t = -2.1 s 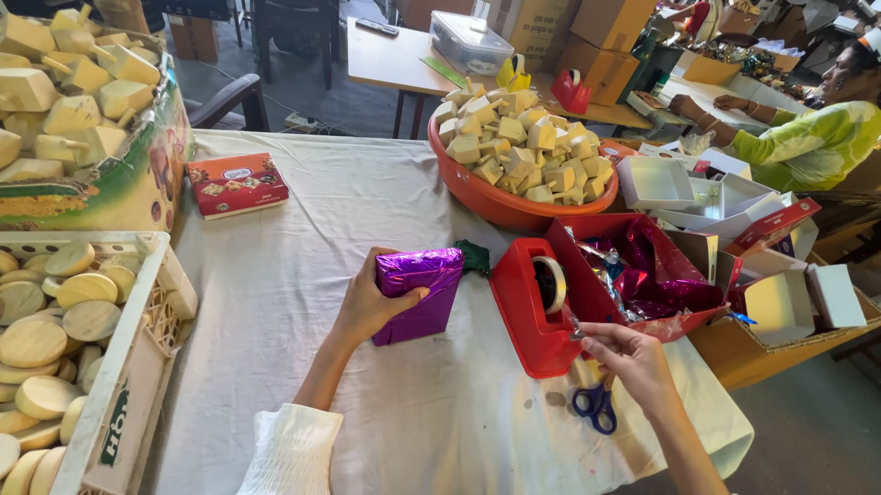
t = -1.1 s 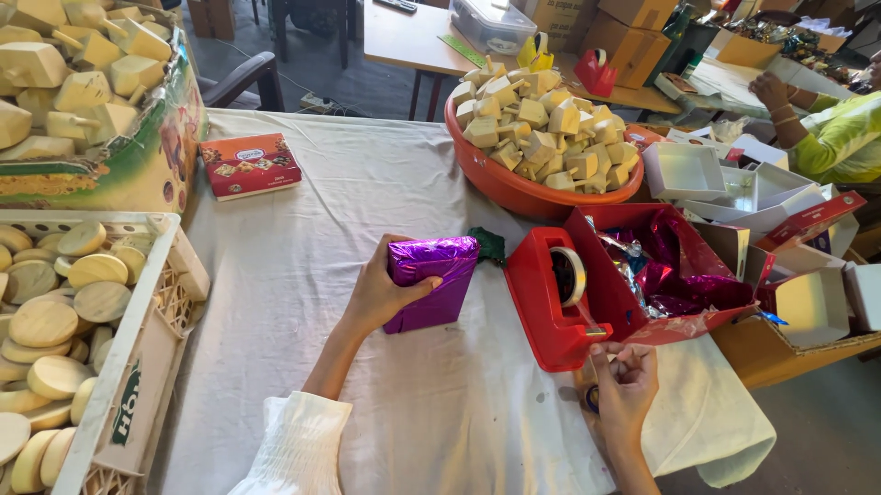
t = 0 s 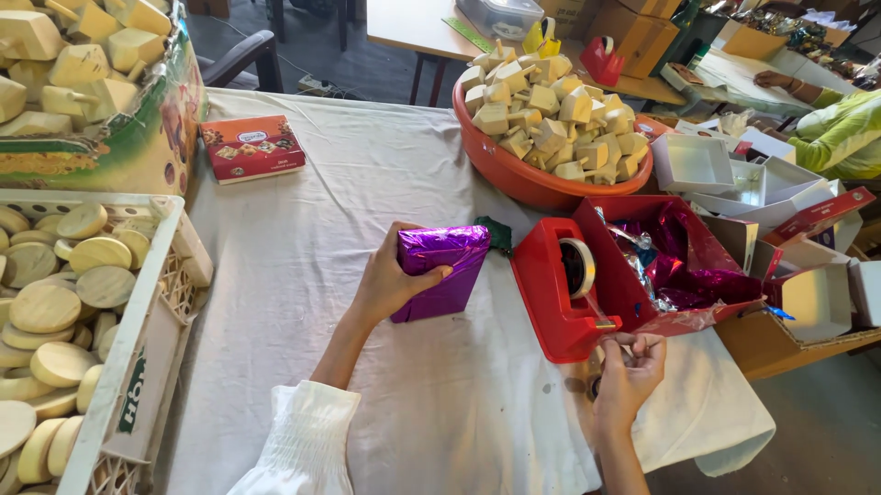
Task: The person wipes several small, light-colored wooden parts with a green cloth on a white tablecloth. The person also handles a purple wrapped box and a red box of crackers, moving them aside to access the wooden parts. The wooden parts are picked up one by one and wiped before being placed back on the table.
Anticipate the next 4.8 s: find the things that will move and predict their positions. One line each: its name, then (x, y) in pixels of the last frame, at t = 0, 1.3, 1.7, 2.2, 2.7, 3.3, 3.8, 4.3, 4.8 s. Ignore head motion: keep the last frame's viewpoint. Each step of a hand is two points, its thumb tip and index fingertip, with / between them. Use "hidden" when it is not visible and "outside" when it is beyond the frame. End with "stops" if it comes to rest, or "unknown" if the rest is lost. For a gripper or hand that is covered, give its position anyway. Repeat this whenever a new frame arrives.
purple foil-wrapped box: (439, 272) (439, 272) (438, 271) (438, 271) (436, 270) (436, 270) (434, 269) (434, 250) (439, 267)
piece of clear tape: (622, 349) (473, 278) (462, 274) hidden hidden hidden hidden hidden hidden
left hand: (448, 270)/(425, 235) (443, 279)/(426, 235) (440, 280)/(424, 233) (439, 278)/(420, 233) (439, 278)/(419, 232) (438, 275)/(418, 233) (439, 273)/(417, 230) (459, 305)/(472, 301) (398, 243)/(380, 206)
right hand: (607, 338)/(635, 349) (467, 286)/(492, 280) (456, 280)/(478, 275) (452, 271)/(481, 282) (464, 300)/(456, 278) (466, 298)/(451, 266) (474, 293)/(470, 259) (494, 270)/(485, 264) (492, 272)/(492, 256)

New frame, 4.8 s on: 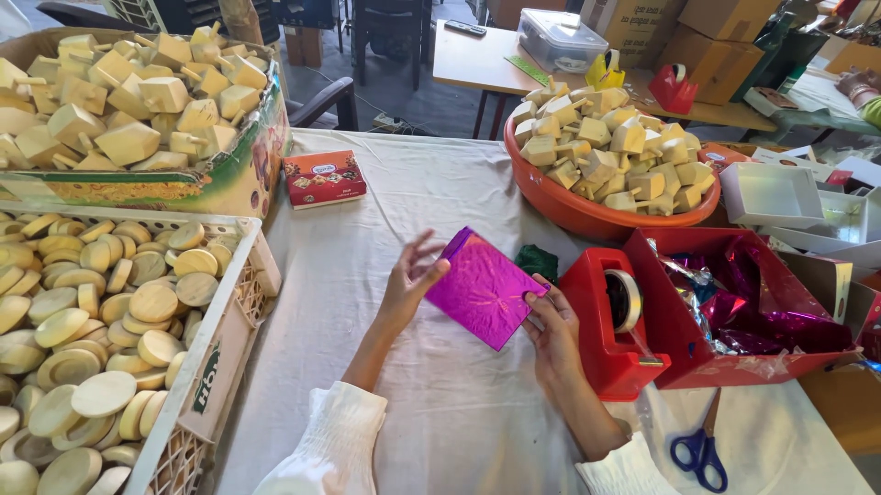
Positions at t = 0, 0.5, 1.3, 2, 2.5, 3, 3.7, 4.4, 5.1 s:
purple foil-wrapped box: (483, 289) (468, 263) (458, 297) (480, 275) (477, 269) (476, 263) (451, 232) (455, 215) (473, 159)
left hand: (445, 263)/(431, 231) (420, 251)/(430, 245) (396, 230)/(454, 236) (479, 316)/(502, 290) (470, 308)/(493, 280) (451, 293)/(467, 267) (408, 279)/(405, 256) (423, 286)/(413, 269) (418, 281)/(406, 268)
right hand: (534, 296)/(535, 281) (519, 304)/(509, 288) (512, 309)/(492, 303) (532, 297)/(525, 304) (485, 322)/(514, 283) (492, 317)/(482, 285) (429, 280)/(430, 244) (446, 253)/(445, 226) (467, 187)/(462, 162)

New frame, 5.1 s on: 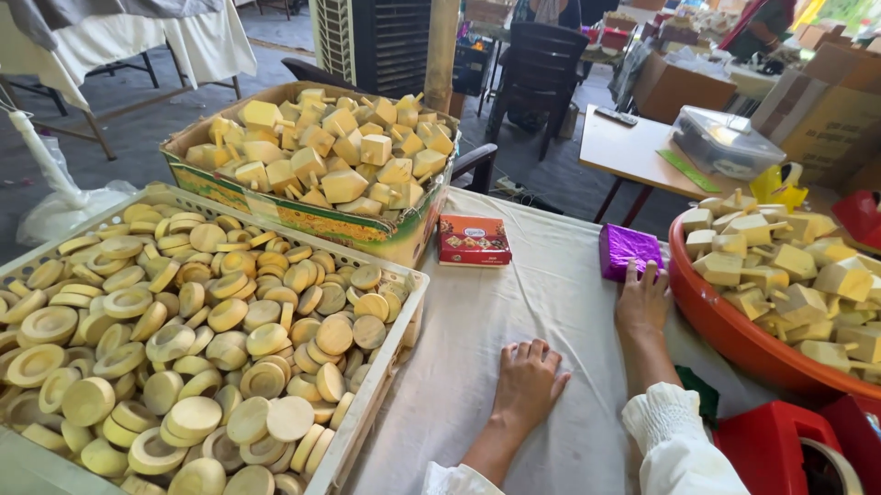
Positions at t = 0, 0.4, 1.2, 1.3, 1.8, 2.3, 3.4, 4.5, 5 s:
red cracker box: (474, 241) (474, 241) (474, 241) (474, 241) (476, 238) (491, 251) (585, 402) hidden outside
left hand: (567, 375)/(555, 356) (570, 376)/(557, 356) (576, 375)/(558, 357) (576, 374)/(559, 355) (572, 377)/(546, 344) (567, 379)/(559, 358) (561, 357)/(550, 363) (666, 400)/(652, 376) (658, 396)/(644, 367)
right hand: (626, 283)/(626, 256) (610, 281)/(619, 260) (608, 277)/(608, 255) (598, 267)/(605, 244) (475, 271)/(476, 239) (494, 270)/(490, 249) (600, 469)/(640, 407) unknown

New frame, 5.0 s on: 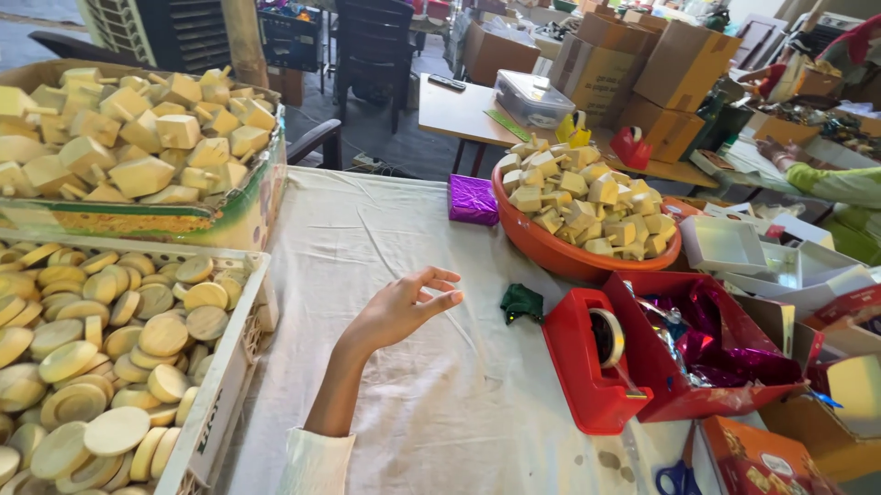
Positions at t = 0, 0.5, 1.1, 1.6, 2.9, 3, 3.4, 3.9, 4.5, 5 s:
left hand: (460, 296)/(454, 280) (481, 350)/(466, 316) (566, 445)/(546, 432) (546, 407)/(523, 418) (491, 360)/(484, 333) (489, 357)/(477, 328) (451, 335)/(424, 318) (319, 313)/(373, 301) (326, 321)/(332, 321) (356, 344)/(355, 345)

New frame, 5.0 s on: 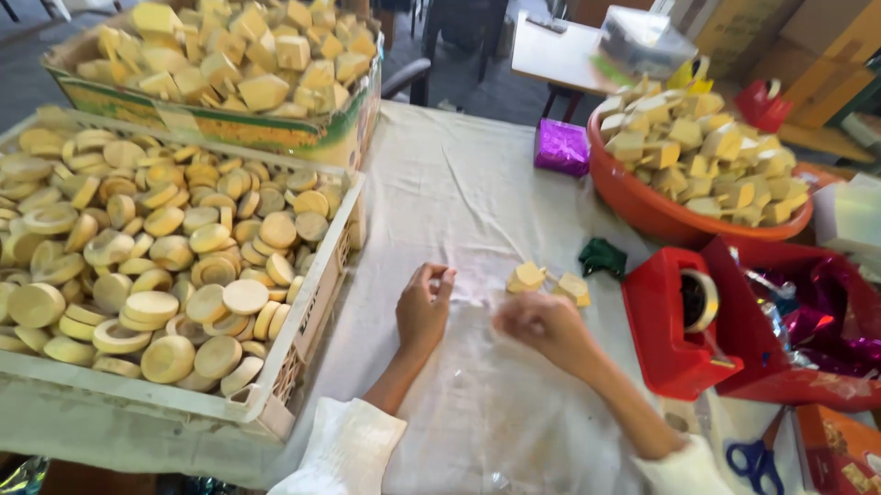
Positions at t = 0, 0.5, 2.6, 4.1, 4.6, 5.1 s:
green cloth: (602, 257) (602, 257) (602, 257) (544, 286) (549, 291) (541, 300)
wooden spinning top: (526, 279) (526, 279) (526, 279) (510, 295) stops
left hand: (449, 272)/(447, 274) (483, 291)/(478, 294) (502, 311)/(498, 310) (524, 309)/(514, 282) (526, 313)/(516, 281) (520, 316)/(511, 272)
right hand: (500, 337)/(500, 332) outside/(510, 488) outside (527, 294)/(526, 281) (535, 295)/(532, 279) (531, 313)/(523, 302)

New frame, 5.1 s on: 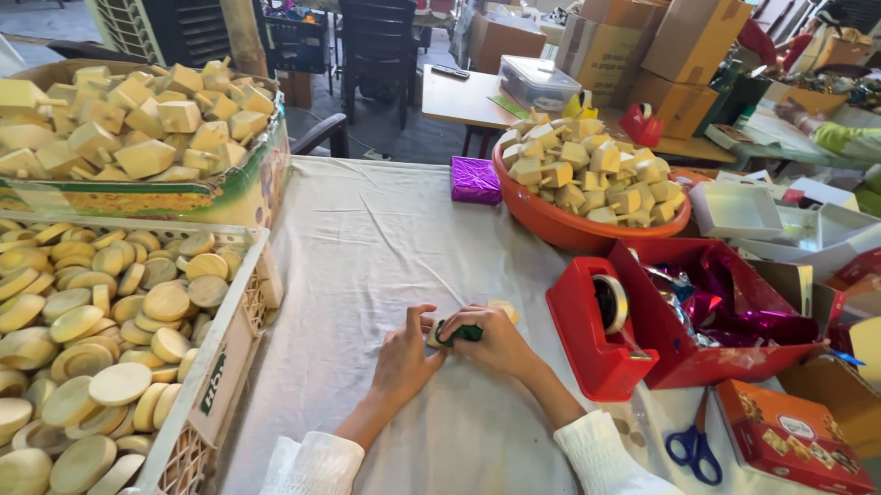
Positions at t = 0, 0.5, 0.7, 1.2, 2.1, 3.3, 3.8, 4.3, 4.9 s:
left hand: (447, 351)/(430, 308) (449, 353)/(430, 313) (447, 353)/(429, 313) (450, 354)/(428, 318) (455, 359)/(431, 316) (443, 348)/(430, 327) (425, 324)/(421, 317) (423, 318)/(413, 324) (422, 321)/(415, 323)
right hand: (455, 346)/(445, 336) (461, 338)/(453, 328) (461, 350)/(449, 343) (457, 328)/(447, 317) (464, 318)/(461, 308) (471, 308)/(463, 295) (453, 315)/(455, 305) (439, 336)/(432, 313) (458, 326)/(453, 315)

